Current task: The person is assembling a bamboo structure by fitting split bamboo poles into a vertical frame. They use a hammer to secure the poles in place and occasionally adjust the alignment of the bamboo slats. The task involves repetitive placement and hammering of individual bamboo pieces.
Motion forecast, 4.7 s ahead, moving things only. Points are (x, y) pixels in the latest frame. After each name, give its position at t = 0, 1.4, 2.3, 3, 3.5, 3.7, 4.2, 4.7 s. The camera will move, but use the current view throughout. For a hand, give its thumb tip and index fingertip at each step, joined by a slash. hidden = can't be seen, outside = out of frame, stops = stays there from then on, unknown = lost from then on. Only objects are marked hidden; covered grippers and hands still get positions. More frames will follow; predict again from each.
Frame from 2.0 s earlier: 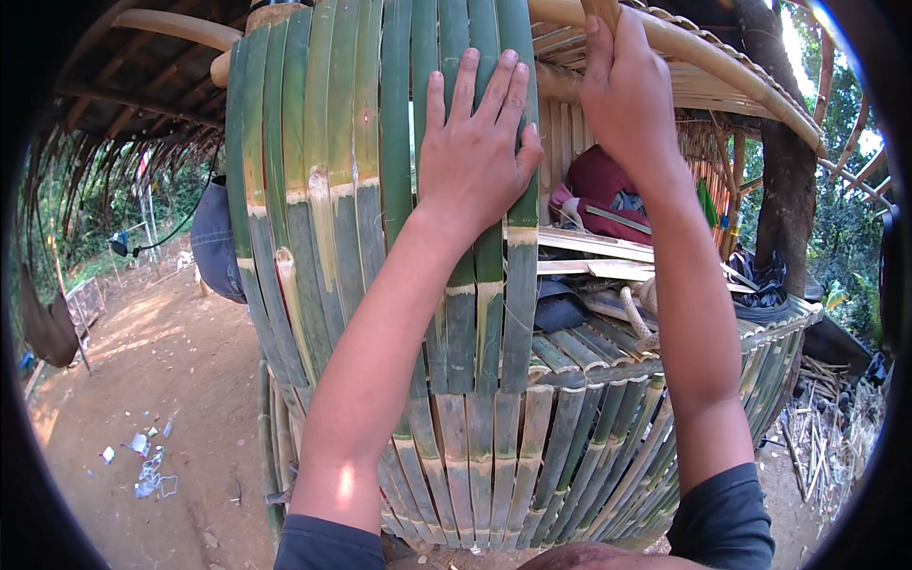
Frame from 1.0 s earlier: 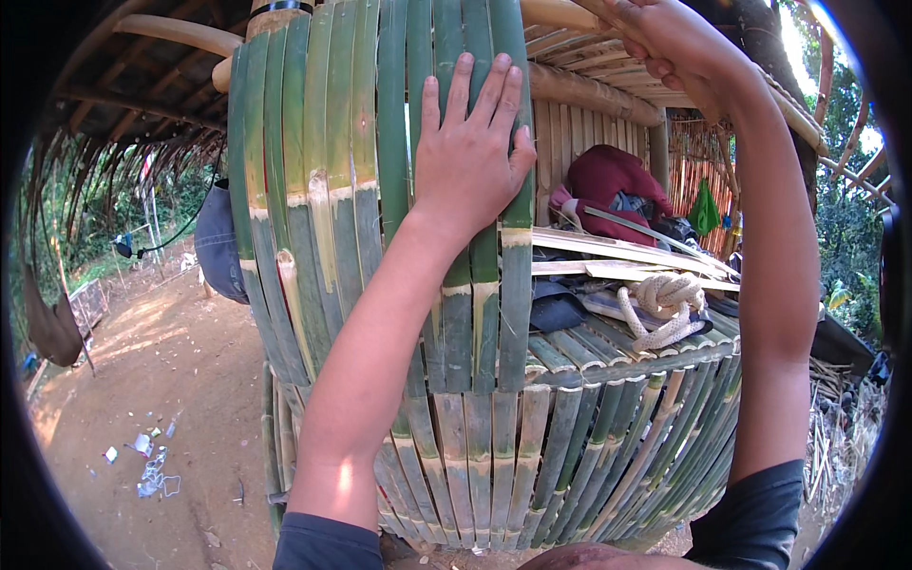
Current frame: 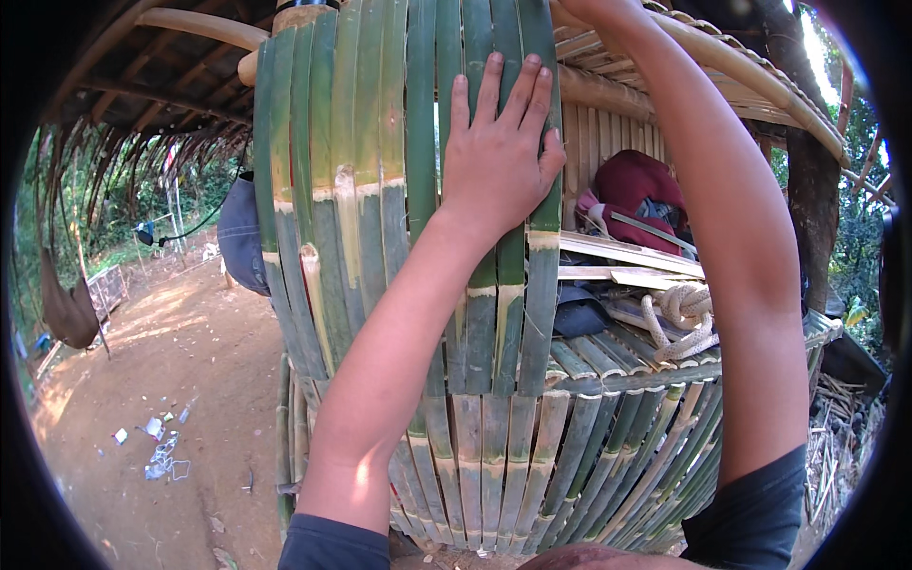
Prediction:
wooden-handled hatchet: hidden (625, 18) (627, 8) (611, 4) (633, 4) (716, 115) (728, 120) (636, 11)
right hand: outside (633, 44)/(646, 51) (627, 22)/(633, 24) (637, 15)/(651, 27) (642, 8)/(646, 12) outside/(644, 2) outside/(661, 8) outside/(649, 14)

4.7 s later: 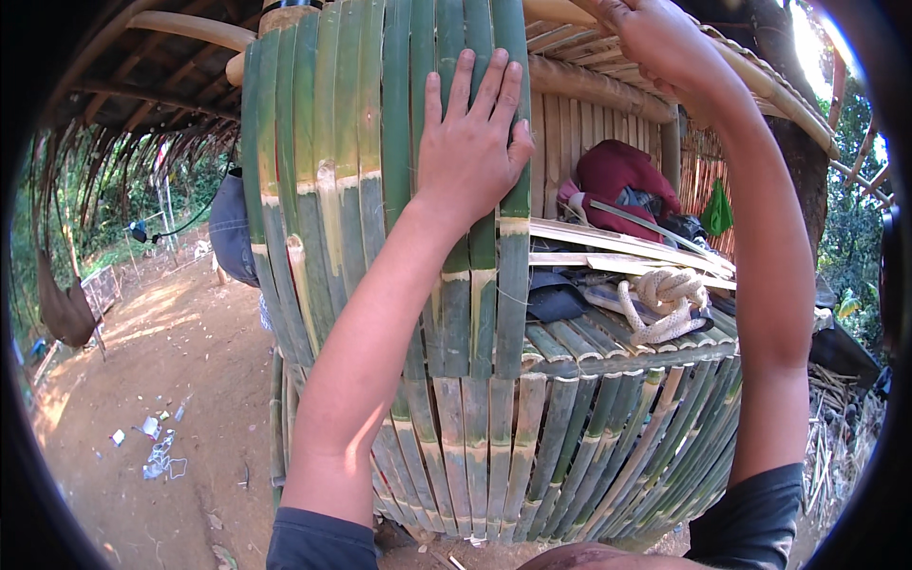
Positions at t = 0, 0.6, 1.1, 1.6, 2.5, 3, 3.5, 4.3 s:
wooden-handled hatchet: (593, 7) (575, 13) (597, 16) (588, 18) (574, 22) (637, 80) (698, 161) hidden
right hand: outside/(607, 10) (601, 15)/(603, 25) (612, 2)/(601, 4) outside (600, 18)/(609, 39) (597, 28)/(609, 51) (723, 190)/(691, 179) (746, 424)/(726, 407)

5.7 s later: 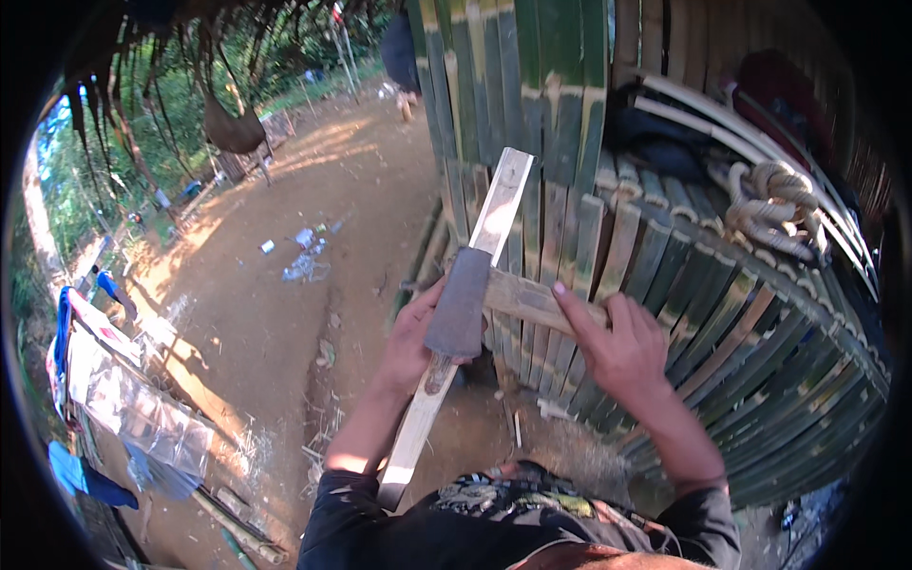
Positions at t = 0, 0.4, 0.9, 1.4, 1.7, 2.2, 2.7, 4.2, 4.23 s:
wooden-handled hatchet: (524, 299) (511, 332) (500, 354) (504, 355) (503, 376) (523, 347) (517, 374) (683, 387) (672, 386)
split bamboo slat: (446, 356) (440, 403) (425, 421) (431, 414) (429, 418) (441, 411) (439, 417) (533, 146) (546, 157)
left hand: (447, 323)/(471, 276) (411, 411)/(442, 367) (389, 423)/(422, 381) (392, 417)/(428, 378) (397, 419)/(431, 377) (399, 418)/(436, 377) (396, 423)/(438, 384) (583, 166)/(559, 147) (583, 199)/(560, 184)
right hand: (584, 331)/(562, 288) (567, 365)/(531, 328) (552, 386)/(515, 348) (551, 386)/(522, 343) (552, 399)/(528, 355) (561, 382)/(541, 339) (565, 394)/(550, 352) (636, 417)/(629, 422) (632, 413)/(625, 418)

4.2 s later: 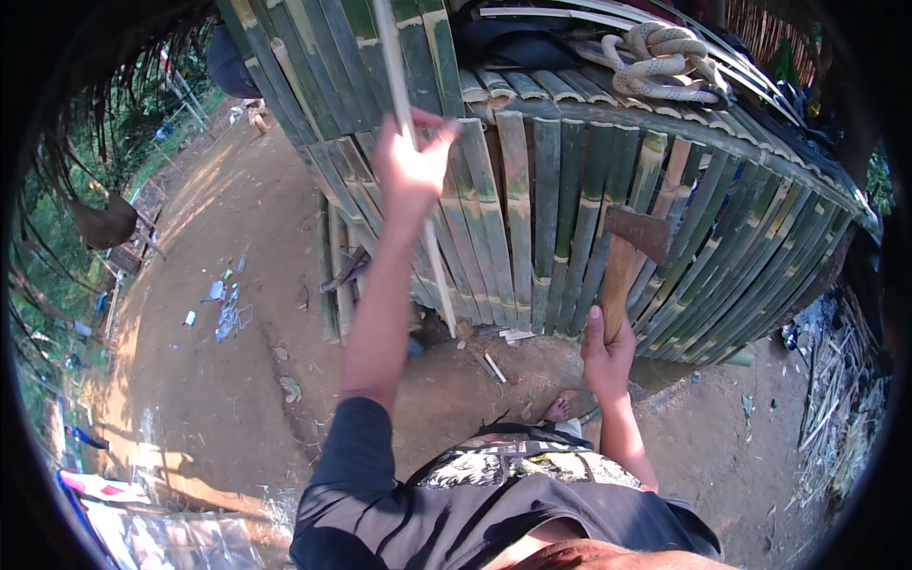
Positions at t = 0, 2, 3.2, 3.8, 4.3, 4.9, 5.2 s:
wooden-handled hatchet: (621, 266) (620, 271) (605, 277) (613, 281) (613, 285) (616, 283) (633, 291)
split bamboo slat: (400, 103) hidden (438, 89) (410, 80) (408, 85) (473, 42) (471, 22)
left hand: (452, 126)/(423, 122) (460, 75)/(433, 74) (478, 126)/(455, 121) (463, 117)/(444, 112) (454, 104)/(441, 110) outside unknown

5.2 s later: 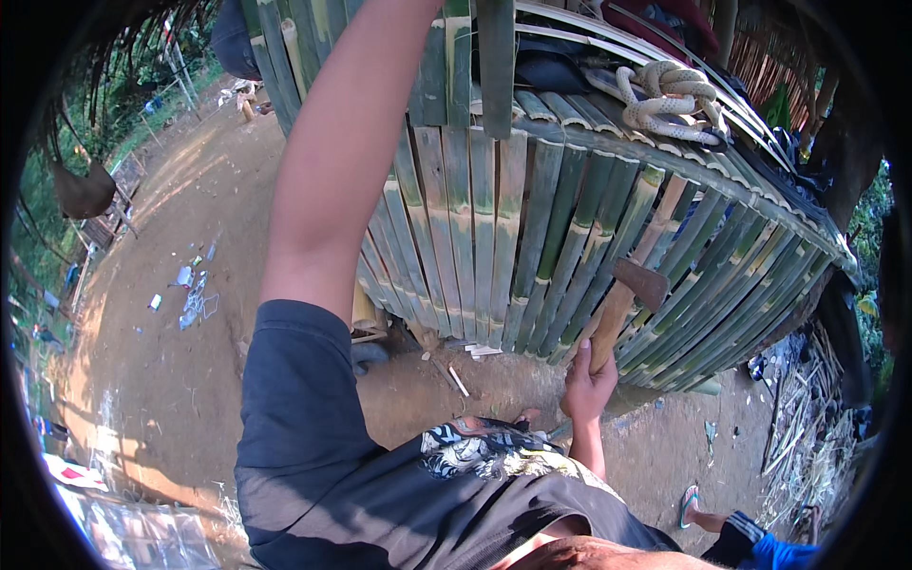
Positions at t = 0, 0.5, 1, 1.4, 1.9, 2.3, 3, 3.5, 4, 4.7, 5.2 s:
wooden-handled hatchet: (613, 316) (618, 315) (618, 313) (613, 316) (611, 311) (607, 309) (669, 117) outside hidden hidden hidden
split bamboo slat: (496, 28) (492, 1) outside outside outside outside outside outside outside stops
right hand: (586, 342)/(581, 347) (593, 340)/(587, 348) (594, 341)/(591, 349) (589, 344)/(584, 347) (587, 339)/(583, 345) (583, 338)/(580, 344) (654, 192)/(648, 174) outside unknown

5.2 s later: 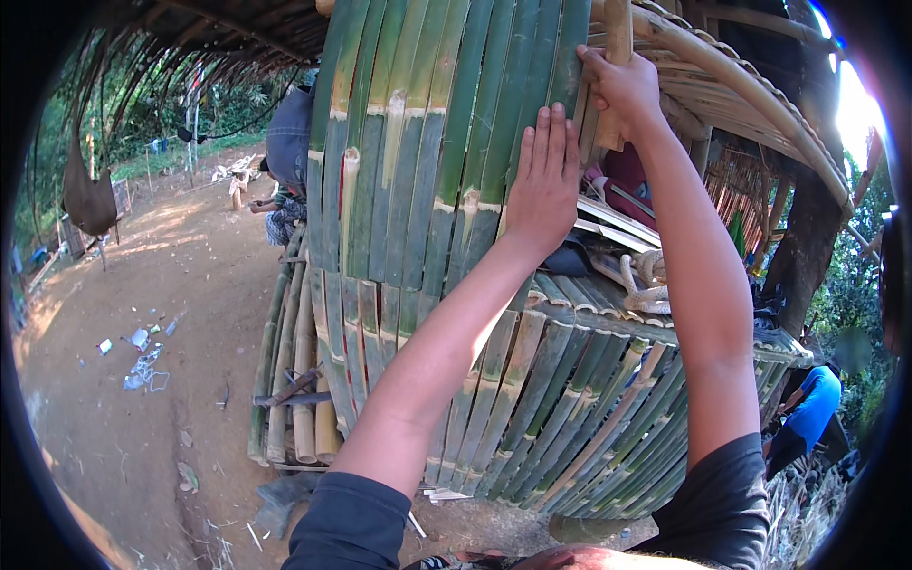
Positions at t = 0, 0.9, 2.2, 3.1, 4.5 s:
wooden-handled hatchet: (618, 26) (618, 29) (640, 31) (655, 27) (645, 24)
right hand: (577, 49)/(588, 59) (618, 48)/(632, 59) (630, 38)/(643, 51) (638, 30)/(647, 38) (641, 40)/(649, 51)

